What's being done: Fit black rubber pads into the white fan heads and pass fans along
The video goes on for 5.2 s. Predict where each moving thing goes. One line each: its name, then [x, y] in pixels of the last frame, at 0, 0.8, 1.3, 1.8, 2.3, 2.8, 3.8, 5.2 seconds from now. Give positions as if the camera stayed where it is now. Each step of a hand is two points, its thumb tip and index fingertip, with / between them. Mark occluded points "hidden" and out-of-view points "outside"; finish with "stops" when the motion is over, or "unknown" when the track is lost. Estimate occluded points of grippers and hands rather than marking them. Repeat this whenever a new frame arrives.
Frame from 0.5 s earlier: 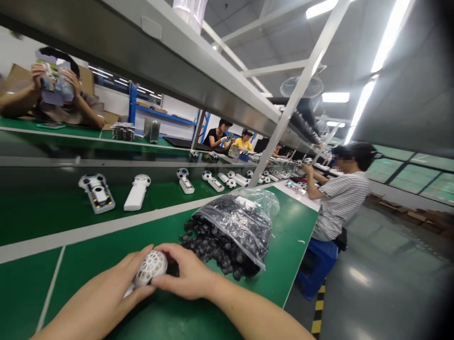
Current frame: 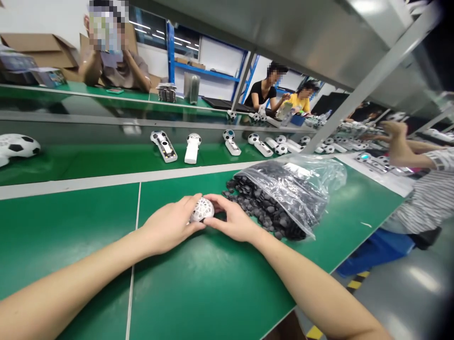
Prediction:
left hand: [202, 223]/[201, 196] [203, 221]/[202, 197] [180, 215]/[206, 200] [182, 211]/[207, 198] [179, 209]/[203, 196] [192, 226]/[200, 195] [203, 222]/[202, 199] [198, 231]/[211, 212]
right hand: [205, 222]/[202, 198] [211, 208]/[208, 197] [218, 204]/[217, 203] [225, 207]/[222, 204] [223, 207]/[222, 205] [213, 215]/[208, 219] [203, 219]/[201, 200] [215, 208]/[209, 208]

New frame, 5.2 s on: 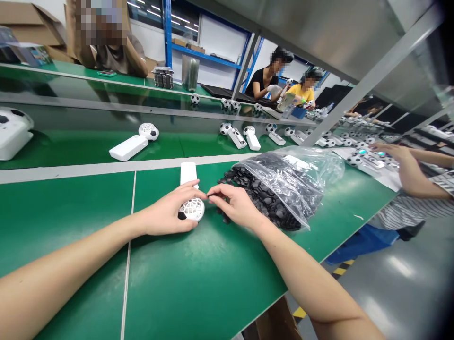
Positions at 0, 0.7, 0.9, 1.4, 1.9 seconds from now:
black rubber pad: [209, 196] [199, 212] [200, 213] [193, 212] hidden
black rubber pad: hidden hidden hidden [219, 204] [199, 208]
left hand: [193, 221]/[207, 202] [198, 221]/[206, 203] [200, 219]/[205, 204] [195, 220]/[199, 195] [193, 215]/[202, 198]
right hand: [211, 198]/[206, 198] [197, 216]/[203, 214] [196, 217]/[207, 211] [219, 210]/[218, 210] [206, 208]/[200, 209]

